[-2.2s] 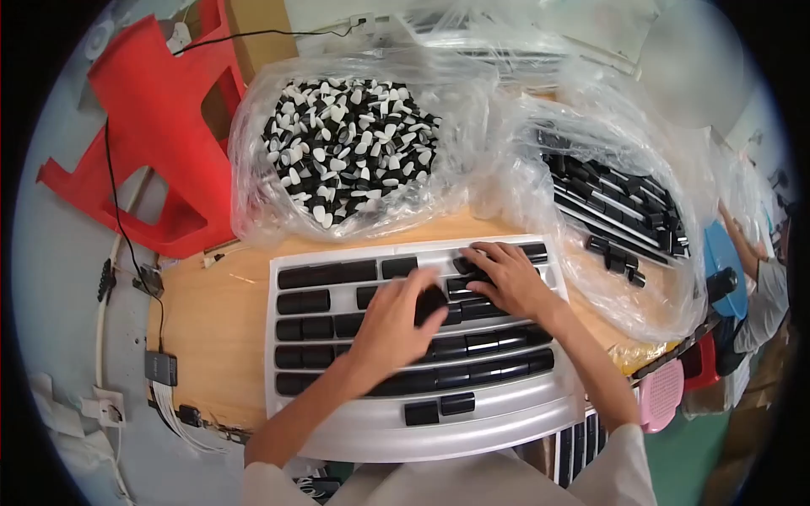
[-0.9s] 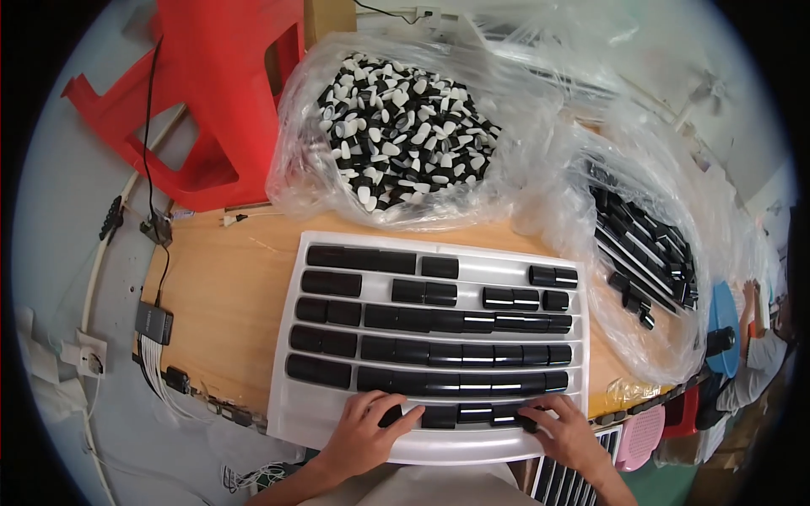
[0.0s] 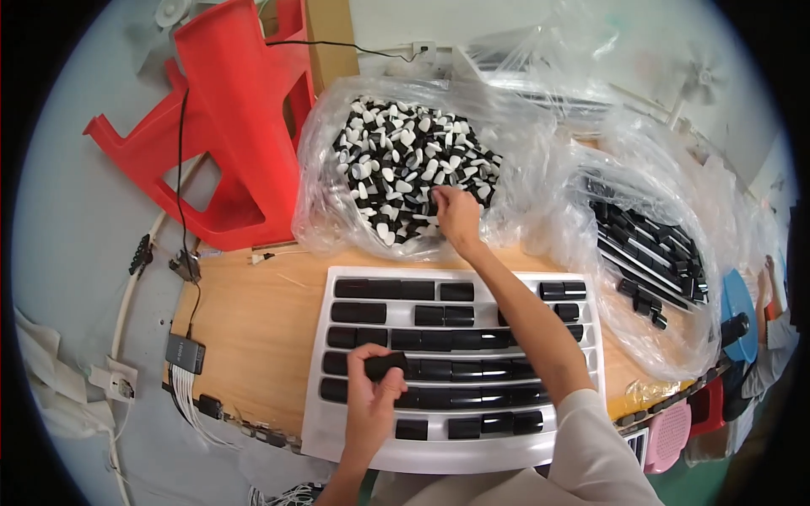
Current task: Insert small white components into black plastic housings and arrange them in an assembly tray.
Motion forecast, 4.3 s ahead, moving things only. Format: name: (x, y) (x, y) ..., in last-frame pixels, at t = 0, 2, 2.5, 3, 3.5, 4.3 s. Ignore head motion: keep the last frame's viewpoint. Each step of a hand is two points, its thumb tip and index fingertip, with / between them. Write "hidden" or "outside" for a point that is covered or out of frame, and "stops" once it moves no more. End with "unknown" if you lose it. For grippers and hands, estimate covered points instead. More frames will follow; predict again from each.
black plastic housing: (383, 367) (493, 385) (471, 363) (488, 288) (477, 290) (477, 290)
black plastic housing: (552, 291) (552, 291) (552, 291) (547, 289) (542, 288) (418, 363)
left hand: (398, 369)/(385, 352) (503, 393)/(494, 380) (476, 380)/(474, 364) (414, 444)/(405, 423) (415, 447)/(409, 426) (426, 393)/(401, 356)
right hand: (436, 193)/(436, 192) (504, 328)/(457, 369) (489, 379)/(480, 348) (500, 303)/(508, 282) (534, 291)/(534, 280) (439, 359)/(440, 350)

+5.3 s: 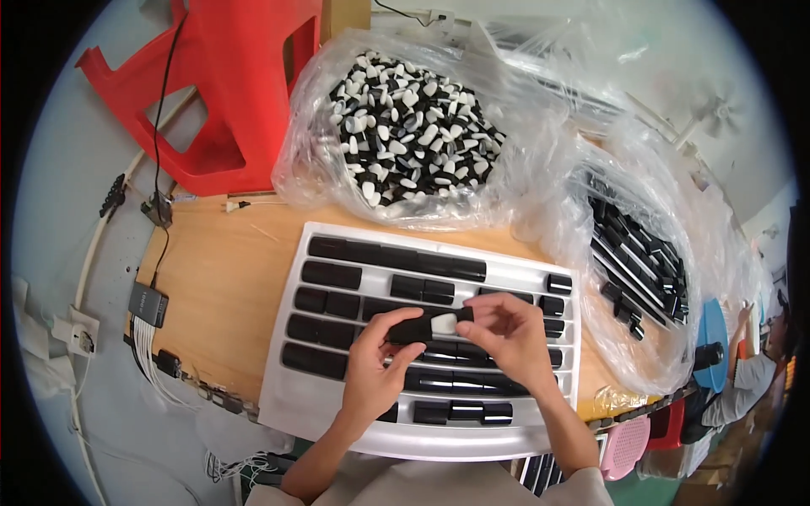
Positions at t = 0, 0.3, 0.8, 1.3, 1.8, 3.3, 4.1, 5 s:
black plastic housing: (410, 330) (436, 348) (450, 361) (470, 368) (451, 351) (500, 273) stops
black plastic housing: (559, 283) (559, 283) (559, 283) (559, 283) (559, 283) (535, 266) (371, 344) (378, 321)
white-tipped black insert: (449, 323) (462, 343) hidden hidden hidden hidden hidden hidden
left hand: (421, 346)/(418, 312) (443, 362)/(441, 330) (457, 376)/(460, 342) (463, 379)/(480, 349) (440, 360)/(452, 341) (397, 391)/(402, 368) (367, 349)/(356, 315) (383, 327)/(377, 307)
right hand: (460, 326)/(465, 302) (456, 353)/(460, 329) (506, 317)/(455, 323) (505, 294)/(462, 356) (478, 355)/(472, 327) (538, 277)/(548, 273) (404, 185)/(403, 178) (460, 243)/(446, 241)

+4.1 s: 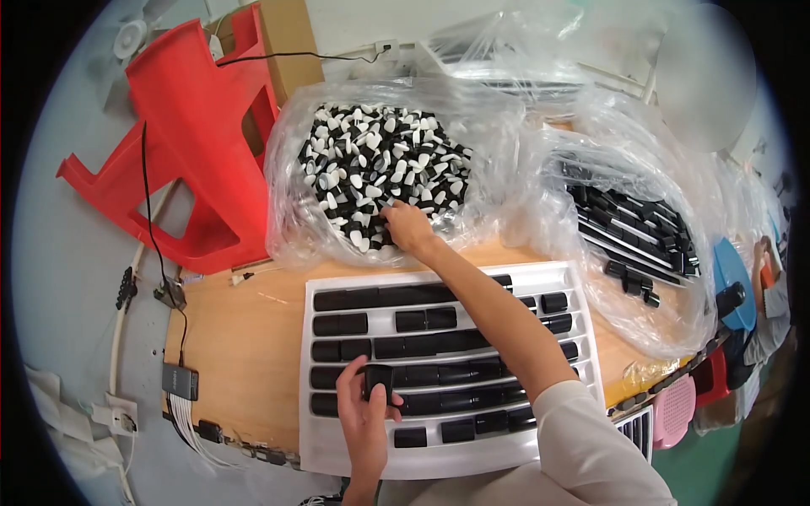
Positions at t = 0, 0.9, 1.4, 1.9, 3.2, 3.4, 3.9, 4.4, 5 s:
black plastic housing: (378, 382) (383, 360) (413, 367) (424, 371) (442, 374) (464, 390) (479, 391) (526, 293) (524, 283)
white-tipped black insert: hidden (435, 285) (440, 342) (457, 344) (456, 368) hidden hidden hidden hidden
left hand: (380, 386)/(364, 358) (390, 364)/(382, 347) (419, 371)/(409, 352) (430, 376)/(421, 356) (438, 382)/(435, 367) (460, 395)/(458, 380) (470, 400)/(477, 381) (410, 409)/(400, 388) (411, 449)/(390, 427)
right hand: (388, 224)/(386, 217) (443, 270)/(431, 271) (462, 339)/(449, 329) (476, 344)/(463, 333) (464, 376)/(459, 369) (509, 314)/(455, 342) (494, 317)/(450, 370) (537, 303)/(538, 280) (531, 265)/(540, 249)

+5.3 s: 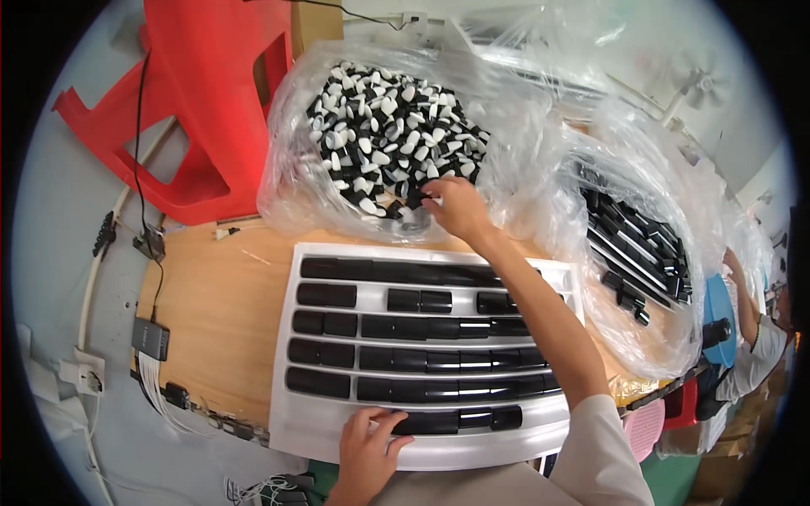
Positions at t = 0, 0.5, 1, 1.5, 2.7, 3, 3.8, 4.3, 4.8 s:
black plastic housing: (397, 423) (402, 429) (400, 366) (450, 375) (487, 378) (497, 345) (550, 278) stops
black plastic housing: (310, 295) (310, 295) (310, 295) (310, 295) (310, 295) (310, 295) (310, 295) (320, 295) (350, 315)
black plastic housing: (340, 296) (340, 296) (340, 296) (340, 296) (340, 296) (340, 296) (340, 296) (349, 296) (383, 300)
white-tipped black insert: hidden hidden (460, 332) (463, 367) hidden hidden hidden hidden hidden
left hand: (410, 440)/(401, 416) (408, 430)/(402, 413) (384, 361)/(399, 353) (433, 370)/(443, 359) (469, 386)/(480, 370) (460, 389)/(452, 361) (314, 315)/(301, 294) (335, 305)/(325, 283) (386, 309)/(388, 292)
right hand: (428, 205)/(427, 195) (423, 202)/(423, 192) (473, 328)/(465, 311) (463, 374)/(459, 355) (513, 332)/(471, 340) (515, 356)/(515, 327) (546, 251)/(545, 237) (400, 209)/(408, 201) (384, 196)/(397, 191)

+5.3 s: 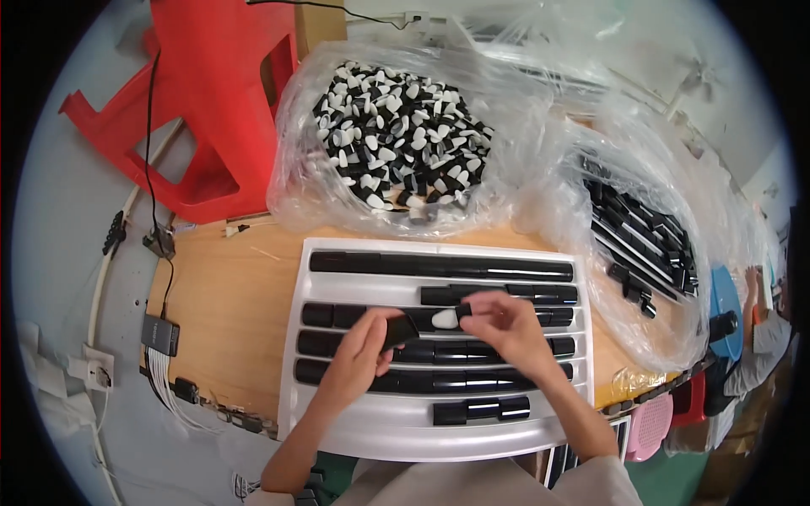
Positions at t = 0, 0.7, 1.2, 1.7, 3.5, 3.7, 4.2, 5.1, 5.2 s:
black plastic housing: (400, 329) (437, 365) (477, 377) (420, 349) (324, 285) stops
black plastic housing: (437, 296) (437, 296) (437, 296) (437, 296) (384, 313) (416, 331) (446, 352) (477, 369) (480, 372)
black plastic housing: (471, 294) (495, 294) stops
white-tipped black insert: (452, 316) (453, 361) hidden hidden hidden hidden hidden hidden hidden
white-tipped black insert: hidden hidden hidden hidden (447, 221) (463, 309) (473, 345) hidden hidden
left hand: (382, 317)/(401, 316) (426, 354)/(432, 349) (467, 366)/(473, 359) (415, 365)/(410, 338) (401, 321)/(393, 293) (431, 342)/(424, 310) (461, 365)/(463, 334) (469, 382)/(469, 359) (475, 386)/(477, 360)
right hand: (464, 321)/(463, 300) (449, 372)/(450, 350) (497, 310)/(443, 359) (432, 364)/(420, 329) (441, 230)/(442, 211) (463, 316)/(463, 289) (474, 359)/(472, 330) (516, 302)/(449, 335) (495, 309)/(444, 353)

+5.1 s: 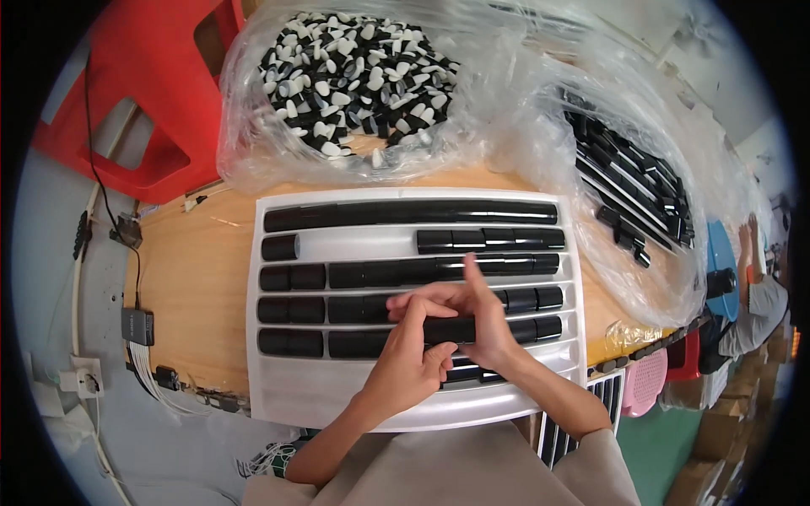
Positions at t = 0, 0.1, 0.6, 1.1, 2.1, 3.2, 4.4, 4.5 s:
black plastic housing: (447, 330) (450, 333) (395, 307) (344, 228) (316, 245) stops
black plastic housing: (434, 240) (434, 240) (434, 240) (434, 240) (434, 240) (356, 265) (420, 298) (423, 301)
white-tipped black insert: hidden hidden hidden hidden hidden (448, 209) (438, 295) hidden
white-tipped black insert: hidden hidden hidden hidden hidden (427, 243) (443, 339) (443, 339)
left hand: (443, 343)/(441, 316) (451, 347)/(450, 318) (401, 320)/(402, 302) (332, 316)/(321, 285) (436, 327)/(438, 308) (362, 263)/(347, 243) (424, 289)/(418, 284) (425, 293)/(420, 289)
right hand: (490, 249)/(416, 290) (467, 258)/(411, 311) (409, 309)/(401, 284) (350, 243)/(361, 214) (404, 146)/(402, 143) (452, 216)/(453, 198) (432, 307)/(432, 284) (453, 276)/(432, 278)

